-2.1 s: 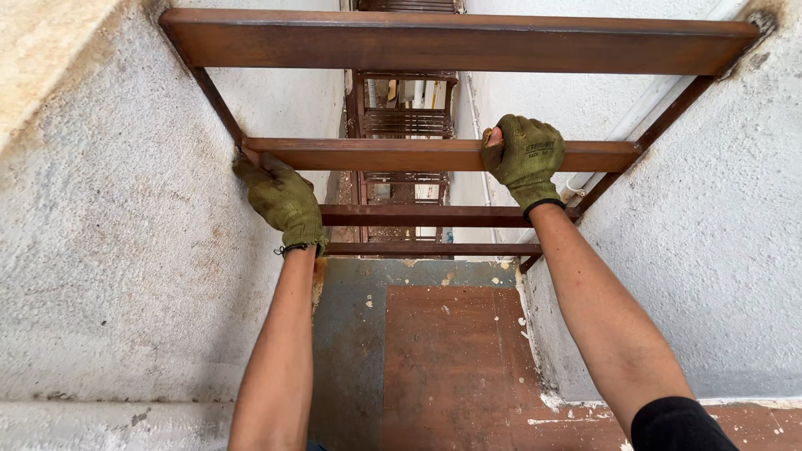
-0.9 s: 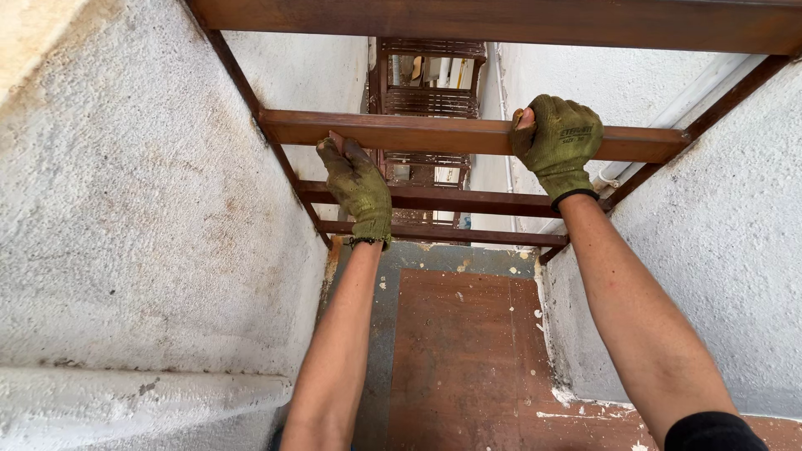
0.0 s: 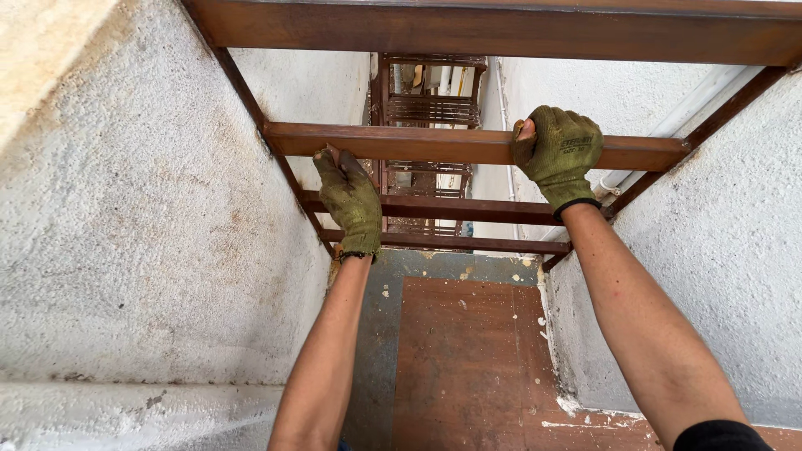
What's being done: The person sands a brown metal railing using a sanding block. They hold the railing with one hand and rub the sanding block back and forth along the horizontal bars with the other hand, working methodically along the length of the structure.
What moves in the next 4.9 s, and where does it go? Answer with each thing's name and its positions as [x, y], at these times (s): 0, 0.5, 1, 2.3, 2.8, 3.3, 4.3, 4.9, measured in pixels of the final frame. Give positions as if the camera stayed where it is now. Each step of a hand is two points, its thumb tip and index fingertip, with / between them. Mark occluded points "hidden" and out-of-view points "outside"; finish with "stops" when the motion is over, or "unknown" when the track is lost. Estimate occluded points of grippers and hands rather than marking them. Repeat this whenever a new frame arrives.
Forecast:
folded reddish-brown sandpaper: [335, 154] [364, 161] [379, 165] [399, 172] [353, 172] [345, 160] [447, 159] [394, 149]
left hand: [331, 151]/[346, 157] [335, 146]/[343, 147] [357, 159]/[353, 156] [372, 157]/[357, 155] [325, 164]/[329, 159] [333, 151]/[313, 153] [433, 149]/[426, 153] [375, 142]/[358, 138]

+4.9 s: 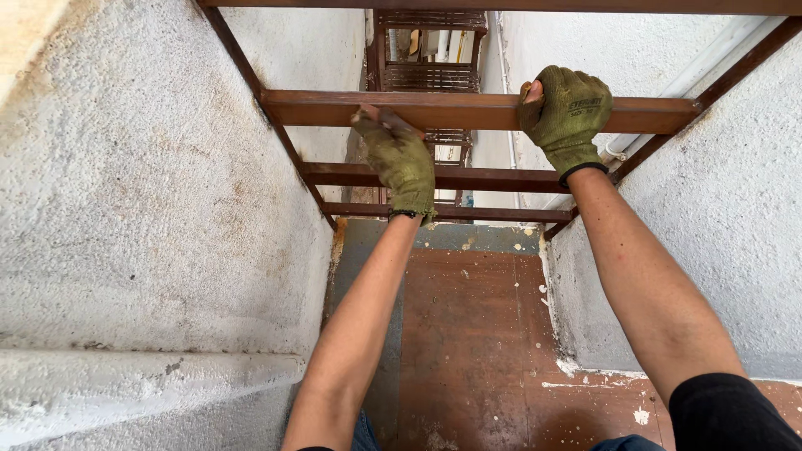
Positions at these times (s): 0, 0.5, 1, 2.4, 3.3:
folded reddish-brown sandpaper: [391, 120] [283, 110] [278, 115] [266, 106] [308, 158]
left hand: [372, 113]/[354, 110] [295, 121]/[271, 109] [293, 128]/[277, 118] [274, 110]/[260, 101] [309, 156]/[293, 160]

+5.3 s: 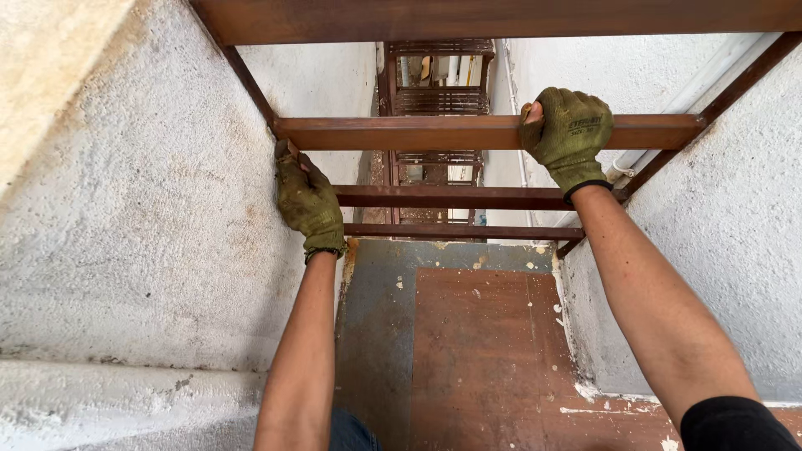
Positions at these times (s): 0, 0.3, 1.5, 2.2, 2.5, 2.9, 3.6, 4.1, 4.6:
folded reddish-brown sandpaper: [296, 154] [288, 155] [304, 172] [322, 131] [404, 139] [385, 111] [449, 94] [523, 82] [560, 95]
left hand: [278, 176]/[284, 156] [285, 179]/[289, 158] [312, 175]/[289, 162] [330, 150]/[320, 143] [397, 154]/[388, 145] [386, 120]/[371, 122] [443, 90]/[439, 79] [463, 120]/[440, 94] [457, 146]/[439, 121]
right hand: [535, 98]/[543, 118] [531, 100]/[539, 120] [537, 96]/[546, 121] [532, 99]/[542, 121] [530, 101]/[540, 122] [530, 99]/[540, 121] [494, 99]/[523, 64] [547, 79]/[555, 82] [580, 79]/[589, 83]

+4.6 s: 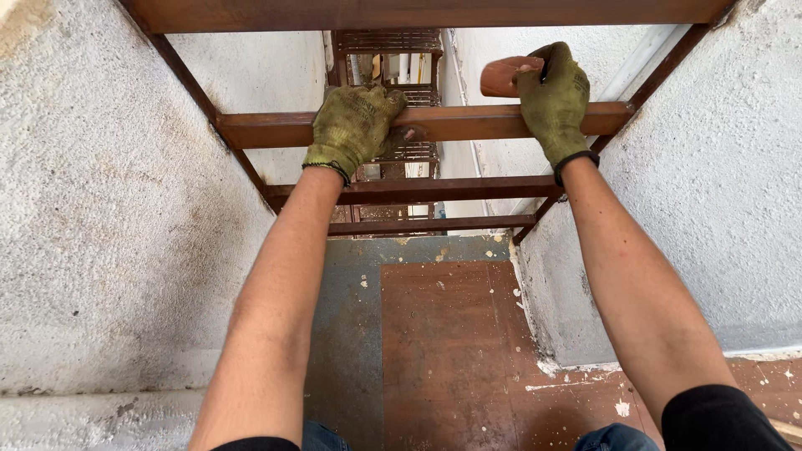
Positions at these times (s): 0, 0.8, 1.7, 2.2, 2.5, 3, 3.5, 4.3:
folded reddish-brown sandpaper: [508, 76] [508, 80] [508, 71] [510, 69] [509, 70] [509, 68] [509, 69] [464, 89]
left hand: [411, 131]/[391, 107] [263, 102]/[220, 66] [348, 130]/[298, 134] [328, 168]/[332, 144] [343, 180]/[331, 152] [373, 181]/[348, 147] [363, 163]/[357, 138] [320, 81]/[330, 79]
right hand: [525, 60]/[535, 63] [523, 64]/[531, 65] [520, 61]/[531, 56] [519, 61]/[533, 55] [520, 61]/[533, 55] [520, 60]/[533, 55] [518, 62]/[532, 55] [470, 95]/[484, 101]

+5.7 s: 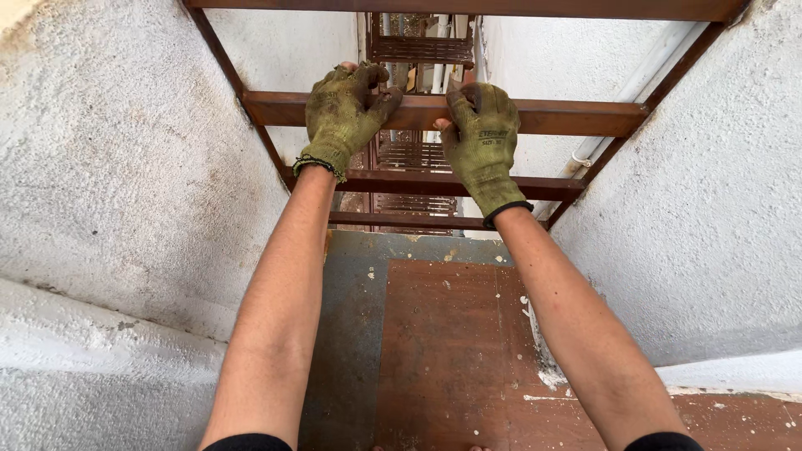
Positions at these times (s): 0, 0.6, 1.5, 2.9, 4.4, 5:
folded reddish-brown sandpaper: [459, 90] [551, 98] [638, 140] [471, 126] [435, 138] [551, 96]
left hand: [399, 91]/[379, 76] [413, 128]/[385, 99] [409, 136]/[386, 103] [414, 136]/[386, 114] [409, 137]/[382, 116] [391, 106]/[373, 86]
right hand: [441, 119]/[451, 96] [534, 116]/[541, 88] [614, 149]/[639, 135] [465, 119]/[461, 140] [432, 139]/[427, 141] [551, 84]/[551, 91]

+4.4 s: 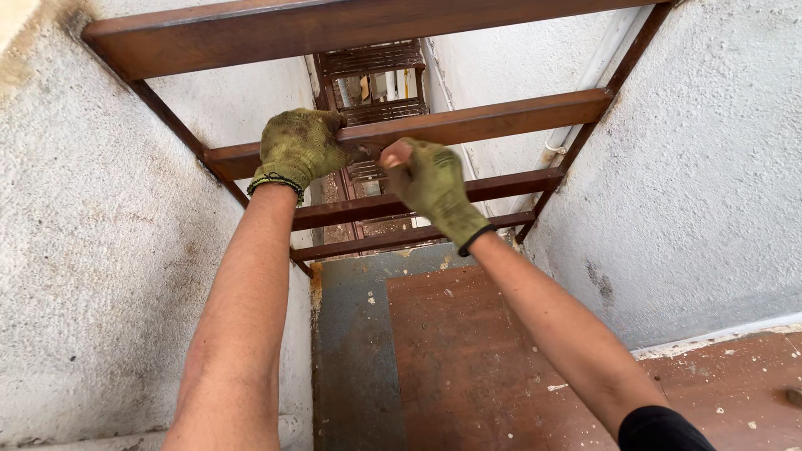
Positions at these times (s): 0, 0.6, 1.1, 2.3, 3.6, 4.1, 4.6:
folded reddish-brown sandpaper: [397, 153] [502, 87] [493, 91] [498, 84] hidden hidden hidden
left hand: [370, 158]/[339, 141] [345, 131]/[323, 114] [336, 130]/[294, 134] [411, 96]/[394, 90] [550, 139]/[595, 111] [408, 101]/[376, 71] [450, 121]/[458, 88]
right hand: [394, 155]/[390, 157] [499, 76]/[500, 82] [492, 83]/[491, 99] [496, 79]/[498, 93] unknown

